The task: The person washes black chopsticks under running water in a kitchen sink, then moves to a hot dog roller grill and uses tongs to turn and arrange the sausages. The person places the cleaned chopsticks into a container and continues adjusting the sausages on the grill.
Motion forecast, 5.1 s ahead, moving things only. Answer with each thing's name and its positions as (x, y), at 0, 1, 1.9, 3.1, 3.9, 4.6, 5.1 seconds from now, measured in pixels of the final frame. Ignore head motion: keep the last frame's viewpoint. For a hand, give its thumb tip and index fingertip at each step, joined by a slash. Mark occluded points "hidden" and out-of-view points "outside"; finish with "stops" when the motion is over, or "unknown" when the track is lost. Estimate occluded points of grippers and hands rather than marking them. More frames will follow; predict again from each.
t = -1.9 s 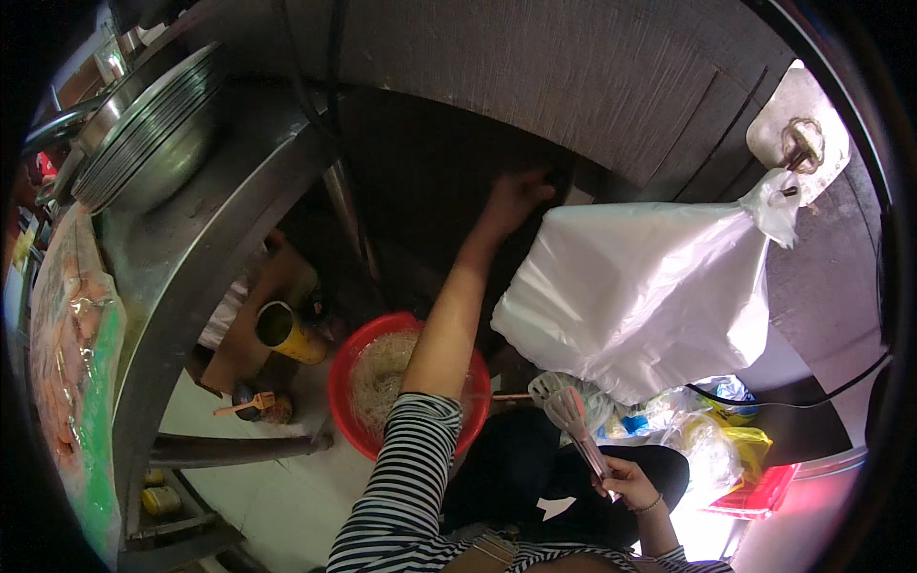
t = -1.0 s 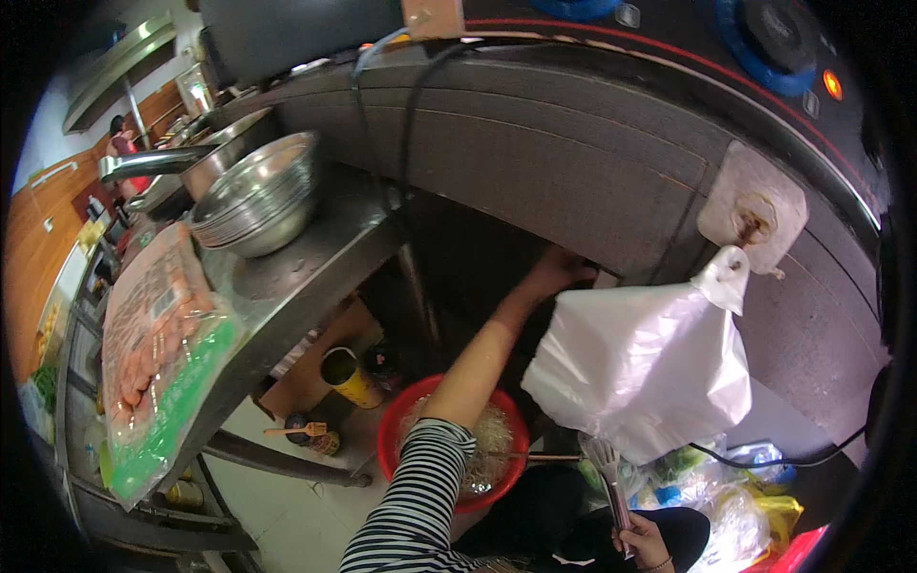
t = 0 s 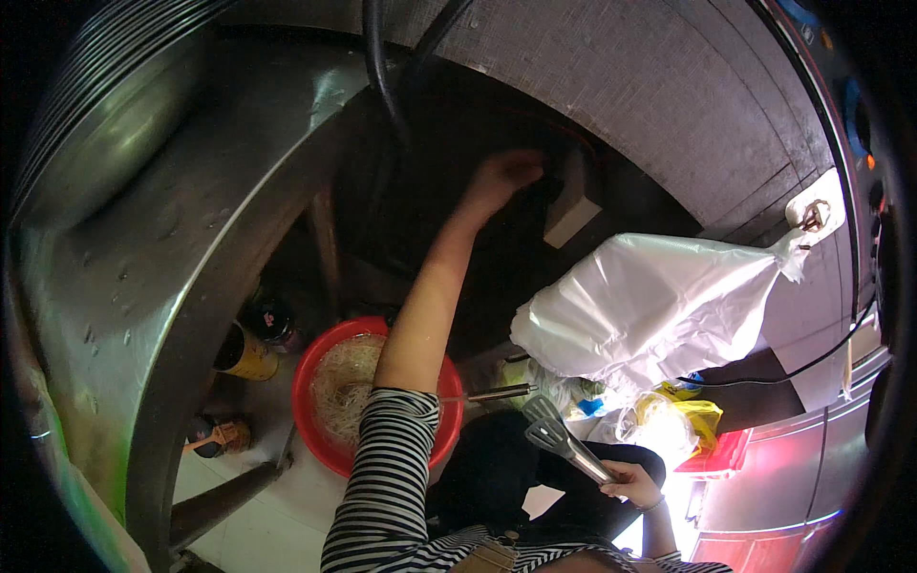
metal tongs: (570, 446) (604, 433) hidden (877, 328) hidden hidden hidden
left hand: (543, 173)/(541, 158) (534, 185)/(523, 180) (414, 565)/(427, 551) (304, 370)/(260, 337) (235, 297)/(235, 279) (256, 318)/(232, 308) (276, 325)/(241, 315)
right hand: (601, 493)/(596, 467) (662, 457)/(621, 434) unknown

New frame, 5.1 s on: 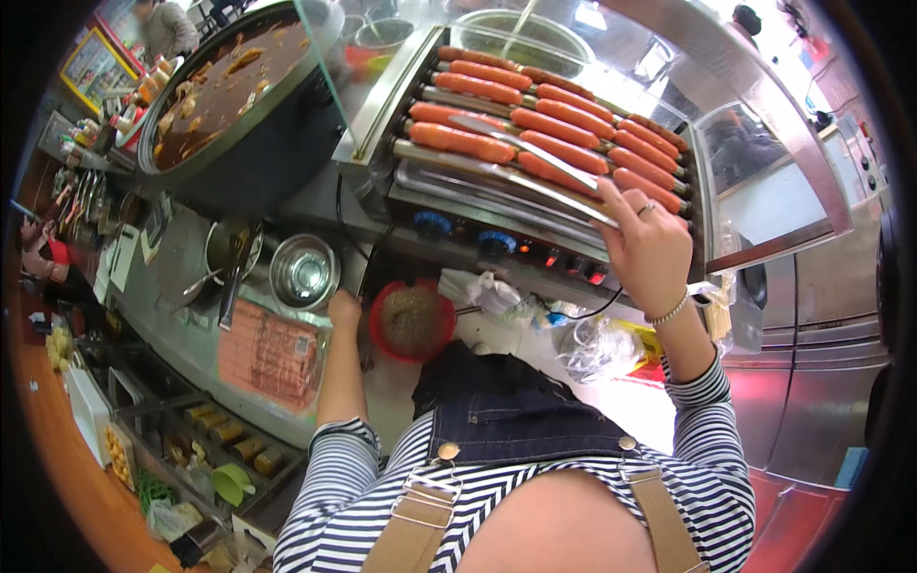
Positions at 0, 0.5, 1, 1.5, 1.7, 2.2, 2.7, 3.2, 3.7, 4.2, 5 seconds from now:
metal tongs: (534, 169) (539, 146) (556, 176) (565, 123) (560, 105) (560, 122) (632, 143) (611, 152) (601, 152) (680, 180) (577, 241)
red sausage: (461, 142) (461, 142) (461, 142) (490, 98) (498, 100) (490, 105) stops
red sausage: (556, 129) (556, 129) (556, 129) (556, 129) (556, 129) (556, 129) (583, 119) (534, 124) (463, 143) stops
red sausage: (640, 168) (640, 168) (640, 168) (640, 168) (640, 168) (640, 168) (640, 168) (640, 168) (640, 168) (630, 160) (558, 130)
right hand: (604, 227)/(607, 184) (608, 203)/(614, 166) (611, 223)/(616, 182) (630, 166)/(628, 137) (616, 133)/(612, 111) (621, 160)/(618, 135) (682, 175)/(682, 144) (675, 196)/(677, 164) (658, 188)/(661, 157) (726, 216)/(724, 196) (600, 321)/(611, 291)

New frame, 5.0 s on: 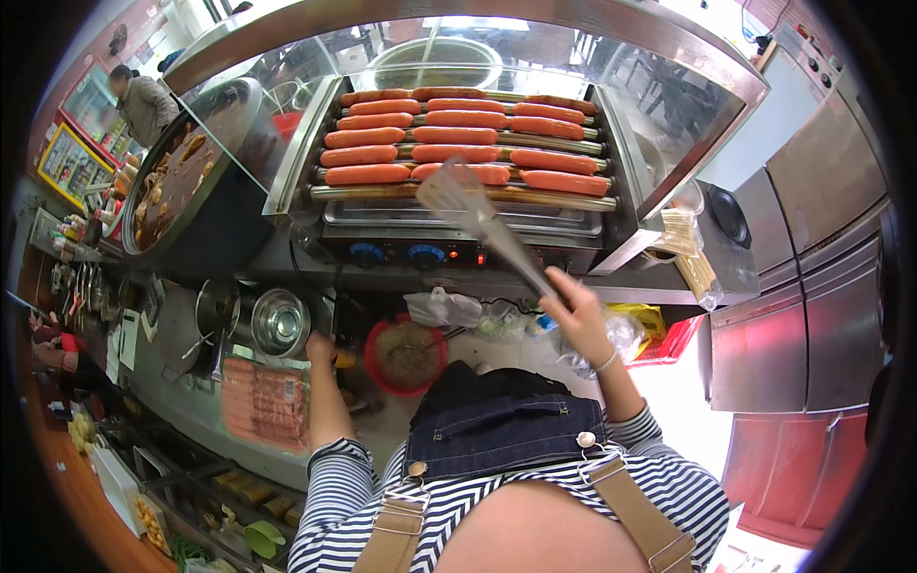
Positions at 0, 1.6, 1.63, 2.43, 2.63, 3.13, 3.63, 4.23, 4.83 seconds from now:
metal tongs: (494, 232) (439, 320) (439, 319) (437, 318) (438, 317) (445, 297) (464, 274) (523, 200) (560, 174)
right hand: (539, 303)/(546, 271) (492, 358)/(492, 326) (491, 358)/(492, 326) (490, 353)/(490, 323) (491, 351)/(492, 323) (497, 338)/(495, 317) (511, 328)/(507, 326) (597, 238)/(600, 202) (615, 205)/(615, 171)

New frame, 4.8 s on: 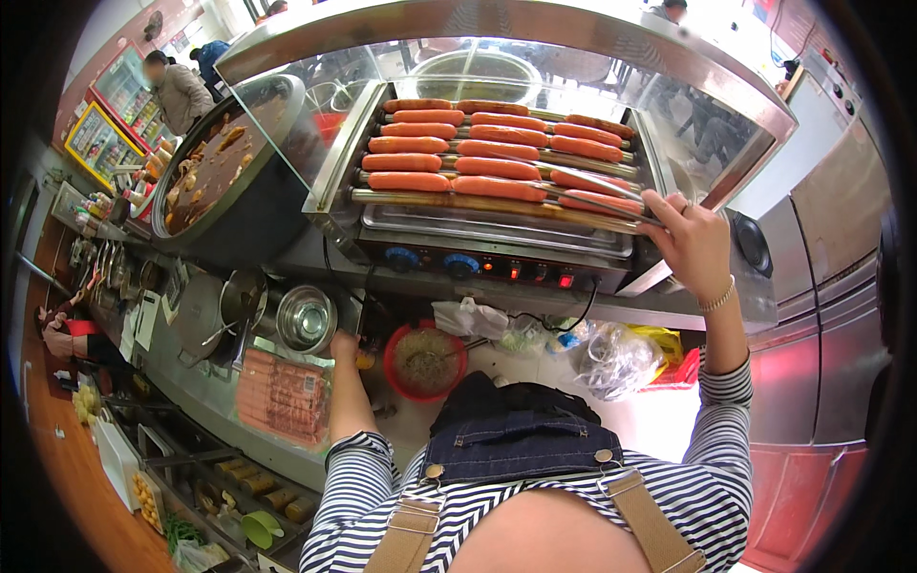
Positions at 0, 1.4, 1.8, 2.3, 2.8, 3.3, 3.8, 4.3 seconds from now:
metal tongs: (599, 196) (569, 270) (569, 270) hidden hidden hidden hidden hidden
metal holder of black chopsticks: hidden outside outside outside outside (196, 570) (139, 509) (102, 376)
left hand: (357, 337)/(350, 340) (398, 380)/(396, 374) (356, 512)/(360, 510) (228, 565)/(222, 565) (224, 566)/(225, 566) (230, 569)/outside (181, 523)/(178, 523) (139, 392)/(135, 389)
right hand: (647, 229)/(649, 196) (534, 357)/(526, 351) (502, 371)/(500, 364) (476, 414)/(480, 403) (392, 431)/(394, 420) (240, 432)/(238, 424) (225, 410)/(224, 401) (219, 402)/(223, 392)

